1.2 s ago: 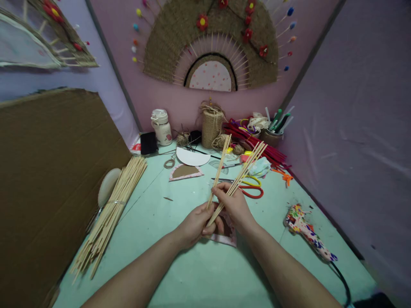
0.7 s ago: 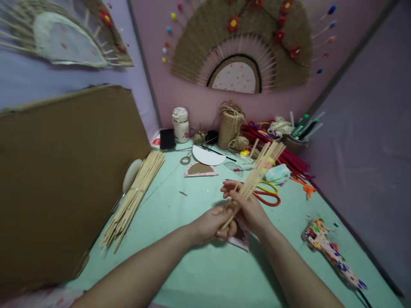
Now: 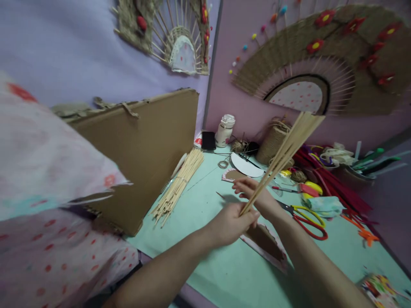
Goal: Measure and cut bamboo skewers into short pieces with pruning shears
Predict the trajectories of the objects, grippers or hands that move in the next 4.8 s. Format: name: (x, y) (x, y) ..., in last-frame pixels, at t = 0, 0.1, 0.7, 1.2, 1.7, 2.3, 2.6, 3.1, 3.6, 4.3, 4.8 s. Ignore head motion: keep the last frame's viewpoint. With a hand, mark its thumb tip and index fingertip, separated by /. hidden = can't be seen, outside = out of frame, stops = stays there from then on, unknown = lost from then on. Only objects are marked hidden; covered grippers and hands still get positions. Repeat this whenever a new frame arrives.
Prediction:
handful of bamboo skewers: (281, 161) (272, 174) (240, 195) (189, 169) (189, 169) (170, 192) (172, 194) (204, 178) (185, 159) (180, 174) (190, 181)
left hand: (262, 211)/(253, 224) (252, 225)/(245, 239) (221, 254)/(217, 269) (170, 196)/(170, 198) (173, 199)/(172, 203) (183, 226)/(190, 217) (182, 229)/(190, 221) (210, 211)/(207, 203) (185, 194)/(184, 187) (179, 204)/(174, 209) (188, 207)/(182, 211)
right hand: (235, 183)/(233, 184) (216, 192)/(210, 187) (189, 197)/(180, 193) (194, 199)/(184, 194) (193, 198)/(185, 193) (193, 199)/(186, 196) (192, 198)/(185, 194) (190, 207)/(185, 194) (194, 199)/(185, 193) stops

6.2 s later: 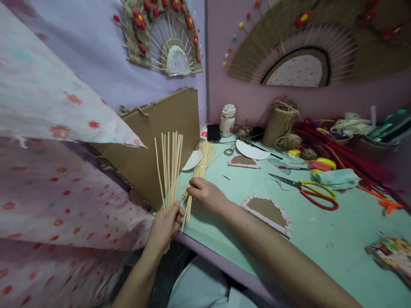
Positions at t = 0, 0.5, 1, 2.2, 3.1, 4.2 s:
handful of bamboo skewers: (170, 181) (177, 190) (169, 184) (253, 139) (243, 141) (240, 140)
small bunch of a few bamboo skewers: (191, 193) (193, 209) (223, 247) (278, 137) (268, 138) (266, 138)
left hand: (182, 202)/(182, 216) (194, 206)/(190, 210) (185, 203)/(187, 214) (265, 164)/(262, 169) (258, 160)/(255, 164) (255, 157)/(255, 163)
right hand: (190, 192)/(189, 195) (191, 203)/(191, 204) (224, 238)/(211, 237) (280, 127)/(280, 136) (260, 135)/(263, 140) (262, 132)/(261, 140)

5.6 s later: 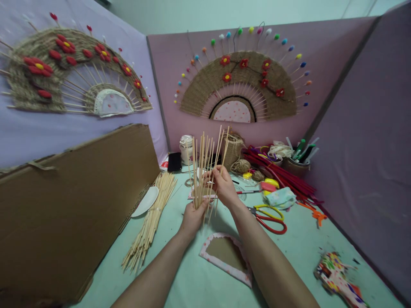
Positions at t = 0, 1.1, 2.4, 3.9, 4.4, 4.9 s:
handful of bamboo skewers: hidden (192, 175) (205, 174) (208, 178) stops
right hand: (213, 167)/(215, 171) (214, 168)/(212, 173) (209, 178)/(201, 175) (204, 192)/(201, 187) (207, 192)/(199, 185) (205, 194)/(200, 191)

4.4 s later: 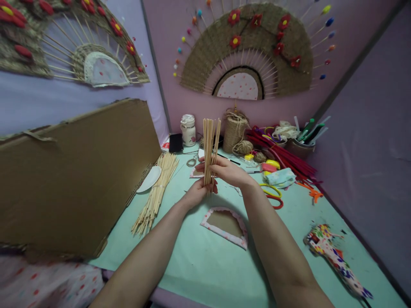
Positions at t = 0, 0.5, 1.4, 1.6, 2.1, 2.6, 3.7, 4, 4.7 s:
right hand: (208, 168)/(200, 162) (206, 170)/(201, 168) (208, 172)/(199, 168) (208, 174)/(199, 169) (204, 178)/(197, 175) (205, 177)/(196, 174) (199, 174)/(197, 174) stops

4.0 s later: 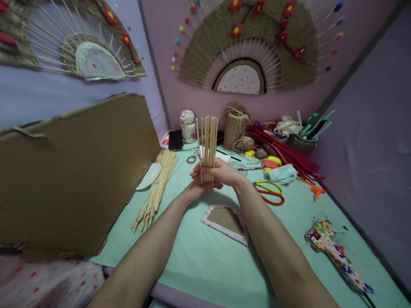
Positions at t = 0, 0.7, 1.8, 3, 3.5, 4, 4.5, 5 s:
handful of bamboo skewers: (208, 151) (209, 149) (184, 158) (223, 175) (233, 181) (211, 155) (239, 179) (213, 160)
right hand: (199, 169)/(196, 170) (200, 172)/(196, 170) (219, 193)/(217, 175) (240, 195)/(236, 196) (237, 197)/(234, 200) (240, 199)/(238, 197) (238, 196)/(241, 202) (266, 201)/(264, 195)

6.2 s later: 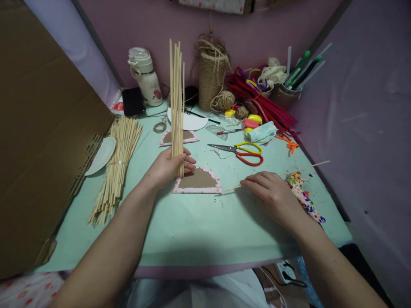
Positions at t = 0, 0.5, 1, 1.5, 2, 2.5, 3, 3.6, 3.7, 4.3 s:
handful of bamboo skewers: (177, 111) (174, 125) (175, 126) (176, 126) (177, 124) (176, 128) (175, 128) (175, 128) (175, 128) (164, 122)
single bamboo skewer: (270, 178) (225, 184) (250, 182) (253, 185) (251, 184) (246, 184) (249, 184) (249, 184) (249, 184) (243, 183)
left hand: (188, 155)/(188, 153) (183, 156)/(183, 156) (182, 157)/(183, 156) (182, 158)/(184, 156) (183, 157)/(184, 156) (183, 155)/(183, 155) (185, 156)/(184, 155) (186, 156)/(184, 155) (186, 156)/(184, 154) (183, 150)/(181, 148)
right hand: (251, 187)/(239, 184) (221, 185)/(211, 185) (235, 182)/(226, 181) (234, 185)/(224, 183) (232, 184)/(224, 183) (231, 184)/(226, 183) (231, 185)/(225, 183) (231, 185)/(225, 182) (231, 185)/(225, 183) (244, 180)/(231, 179)

